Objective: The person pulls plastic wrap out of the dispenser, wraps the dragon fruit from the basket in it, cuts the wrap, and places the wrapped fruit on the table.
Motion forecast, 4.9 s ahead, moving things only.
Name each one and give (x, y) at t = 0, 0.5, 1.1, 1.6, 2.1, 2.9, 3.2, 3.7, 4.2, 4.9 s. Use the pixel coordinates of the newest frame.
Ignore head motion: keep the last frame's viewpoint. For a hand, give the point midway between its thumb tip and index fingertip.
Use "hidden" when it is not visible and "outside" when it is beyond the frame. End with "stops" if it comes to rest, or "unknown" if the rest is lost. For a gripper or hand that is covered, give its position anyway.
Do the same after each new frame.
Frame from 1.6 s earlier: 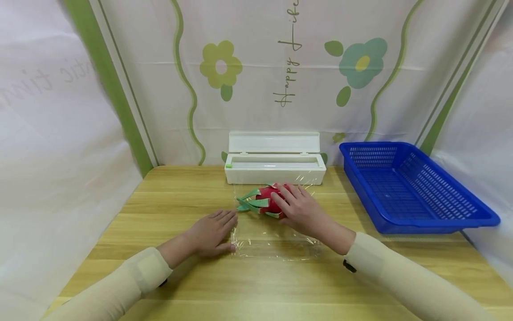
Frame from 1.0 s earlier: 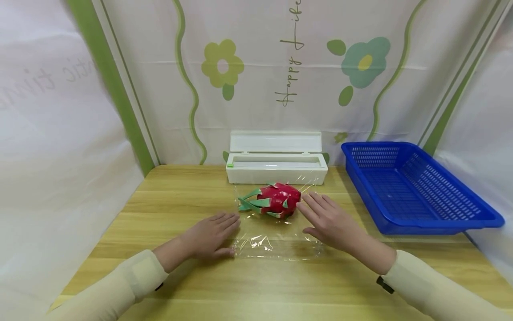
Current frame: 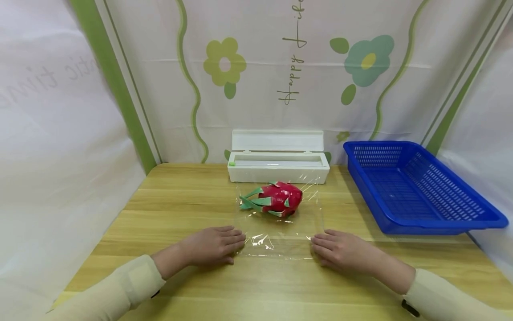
clear plastic wrap sheet: (281, 227) (280, 227) (280, 226) (280, 223) (280, 214) (278, 201) stops
left hand: (239, 255) (240, 255) (239, 252) (238, 246) (237, 233) (235, 208) (234, 202) (235, 201) (235, 204) (259, 224)
right hand: (316, 258) (319, 257) (321, 253) (323, 251) (325, 231) (322, 199) (320, 194) (316, 194) stops

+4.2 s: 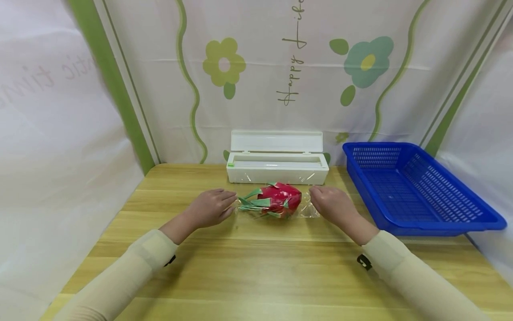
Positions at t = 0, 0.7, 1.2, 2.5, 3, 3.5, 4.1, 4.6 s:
left hand: (234, 205) (258, 226) (263, 226) (263, 221) stops
right hand: (315, 196) (314, 195) (314, 195) (323, 194) (304, 218) (297, 213) (294, 208) (291, 206)

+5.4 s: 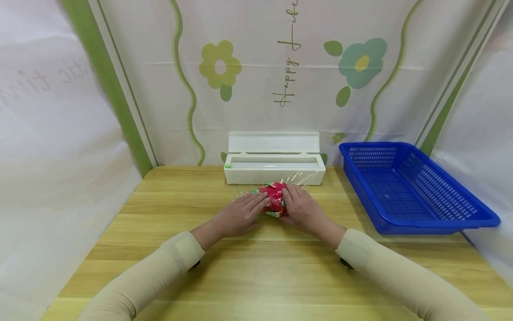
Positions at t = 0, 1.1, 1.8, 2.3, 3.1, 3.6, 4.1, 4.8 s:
left hand: (264, 215) (267, 203) (267, 192) (266, 194) (265, 194) (266, 197) (265, 200) (264, 202)
right hand: (281, 205) (283, 192) (281, 190) (284, 195) stops

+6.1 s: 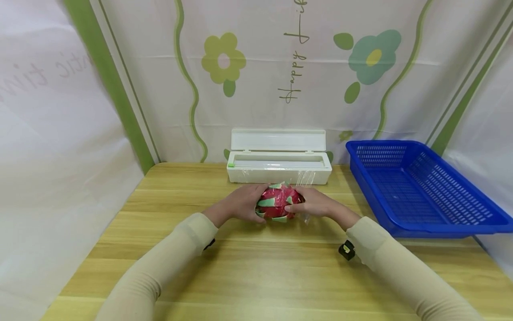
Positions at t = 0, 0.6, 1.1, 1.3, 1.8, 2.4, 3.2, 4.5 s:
right hand: (285, 202) (291, 197) (287, 205) (284, 204) (282, 202) (282, 201) (282, 198) (287, 192)

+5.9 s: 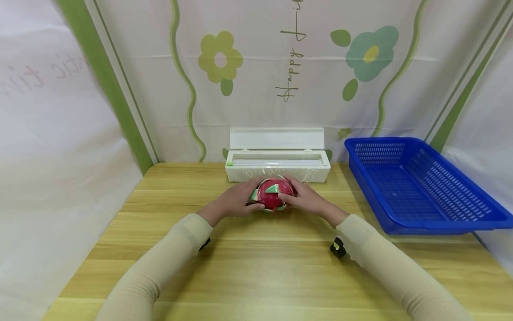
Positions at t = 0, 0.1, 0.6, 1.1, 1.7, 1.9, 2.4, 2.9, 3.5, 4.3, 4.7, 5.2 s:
red dragon fruit with green leaves: (273, 193) (271, 193) (268, 192) (265, 193) (262, 196) stops
clear plastic wrap sheet: (274, 189) (272, 188) (268, 188) (265, 190) (261, 194) (259, 188) stops
left hand: (264, 193) (263, 193) (261, 191) (257, 191) (249, 184) (244, 181) (230, 171) stops
right hand: (281, 186) (280, 185) (279, 185) (282, 183) (280, 175) (276, 168) (259, 160) (238, 160) (229, 164) stops

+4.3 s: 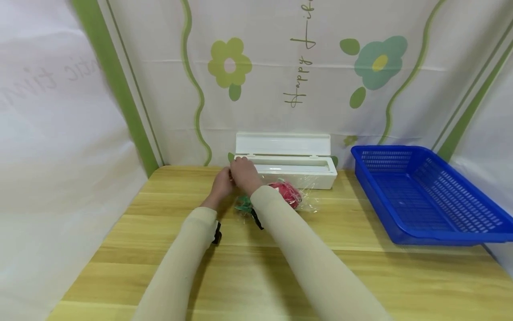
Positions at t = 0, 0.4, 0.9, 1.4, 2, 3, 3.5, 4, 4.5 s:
right hand: (235, 172) (237, 169) (238, 170) (239, 172) (239, 172) (253, 169) (258, 169) (267, 171) (273, 171)

